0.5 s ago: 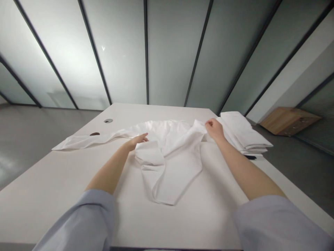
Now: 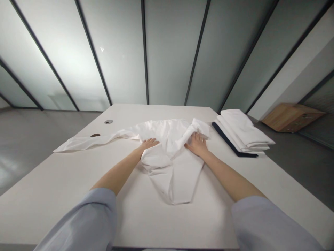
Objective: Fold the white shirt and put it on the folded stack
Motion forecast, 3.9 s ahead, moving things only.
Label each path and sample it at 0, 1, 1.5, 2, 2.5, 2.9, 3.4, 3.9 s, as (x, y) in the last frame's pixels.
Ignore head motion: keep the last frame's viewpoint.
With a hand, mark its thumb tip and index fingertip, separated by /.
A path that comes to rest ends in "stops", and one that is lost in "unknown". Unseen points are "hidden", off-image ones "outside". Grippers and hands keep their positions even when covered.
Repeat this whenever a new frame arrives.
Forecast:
white long-sleeved shirt: (169, 150) (167, 149) (165, 150) (164, 146) (159, 154) (157, 154) (160, 155) (157, 158)
left hand: (156, 148)/(159, 144) (151, 154)/(146, 152) (140, 176)/(152, 155) (145, 160)/(146, 144) (157, 141)/(155, 133) (158, 143)/(154, 135) (161, 142)/(155, 136) (156, 138)/(152, 140)
right hand: (184, 144)/(191, 134) (186, 149)/(189, 147) (182, 151)/(184, 142) (184, 143)/(187, 135) (180, 148)/(178, 146) (196, 137)/(198, 134) (210, 110)/(212, 109) unknown

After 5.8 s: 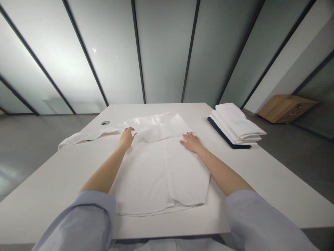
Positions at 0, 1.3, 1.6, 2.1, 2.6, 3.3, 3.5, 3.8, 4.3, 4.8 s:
white long-sleeved shirt: (162, 152) (164, 152) (164, 151) (167, 152) (165, 162) stops
left hand: (139, 132)/(138, 130) (148, 141)/(144, 135) (147, 138)/(144, 133) (155, 146)/(154, 136) (152, 140)/(150, 135) (156, 128)/(150, 124) (155, 123)/(152, 127) (153, 119)/(153, 117) (157, 129)/(153, 126) (152, 125)/(150, 121)
right hand: (181, 142)/(183, 136) (205, 158)/(201, 154) (221, 158)/(215, 155) (194, 140)/(192, 136) (186, 134)/(187, 132) (175, 123)/(176, 122) unknown

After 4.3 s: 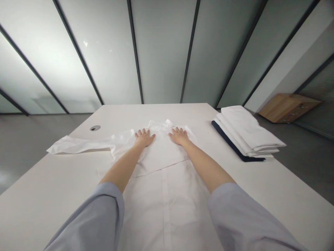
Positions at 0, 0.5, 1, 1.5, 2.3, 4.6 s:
white long-sleeved shirt: (164, 173) (163, 172) (164, 170) (165, 162) (164, 164) (159, 162)
left hand: (155, 136)/(150, 132) (149, 130)/(147, 126) (150, 133)/(148, 130) (155, 138)/(148, 132) (137, 154)/(138, 153) (135, 147)/(140, 147)
right hand: (169, 134)/(172, 131) (173, 130)/(172, 127) (174, 130)/(174, 127) (171, 137)/(174, 132) (191, 149)/(190, 147) (180, 125)/(180, 125)

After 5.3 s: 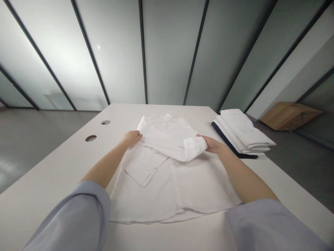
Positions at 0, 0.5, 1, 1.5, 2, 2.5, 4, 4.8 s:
white long-sleeved shirt: (165, 156) (166, 157) (165, 161) (164, 165) (165, 171) (164, 170) (165, 157) (166, 138)
left hand: (141, 136)/(139, 138) (154, 143)/(143, 134) (140, 130)/(139, 129) (139, 131)/(135, 124) (150, 144)/(145, 138) (154, 129)/(153, 123) (166, 144)/(159, 136) (166, 164)/(165, 153)
right hand: (196, 136)/(194, 140) (185, 156)/(188, 154) (185, 146)/(184, 142) (184, 145)/(186, 143) (186, 148)/(188, 143) (177, 129)/(175, 129) (170, 140)/(172, 134) (171, 154)/(172, 154)

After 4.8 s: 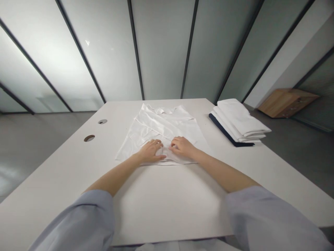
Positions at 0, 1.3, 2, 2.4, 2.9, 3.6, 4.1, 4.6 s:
white long-sleeved shirt: (163, 132) (165, 144) (165, 143) (165, 144) (163, 144) (165, 146) (167, 148) (169, 148)
right hand: (169, 148)/(171, 147) (227, 152)/(224, 155) (176, 132)/(177, 128) (174, 137)/(177, 131) (174, 133)/(175, 123) (182, 134)/(185, 137) (184, 134)/(185, 133) (187, 136)/(185, 129)

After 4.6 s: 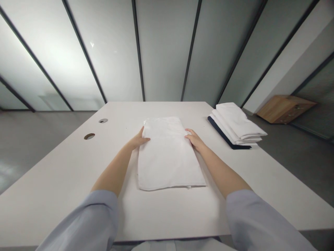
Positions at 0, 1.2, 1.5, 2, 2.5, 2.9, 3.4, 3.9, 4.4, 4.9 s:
white long-sleeved shirt: (168, 149) (165, 120) (165, 122) (164, 133) (163, 136) (162, 140) (161, 145) (161, 147) (162, 149) (170, 149)
left hand: (151, 138)/(145, 126) (144, 104)/(143, 103) (144, 137)/(149, 131) (145, 142)/(144, 140) (143, 145)/(148, 141) (141, 138)/(139, 134) (136, 138)/(137, 135) (143, 140)/(146, 134) (143, 143)/(143, 142) (128, 135)/(127, 135)
right hand: (186, 137)/(184, 130) (189, 104)/(188, 103) (188, 136)/(183, 131) (182, 145)/(181, 141) (182, 145)/(179, 142) (182, 138)/(184, 136) (179, 142)/(180, 143) (168, 142)/(168, 140) (170, 141)/(170, 142) (174, 144)/(176, 145)

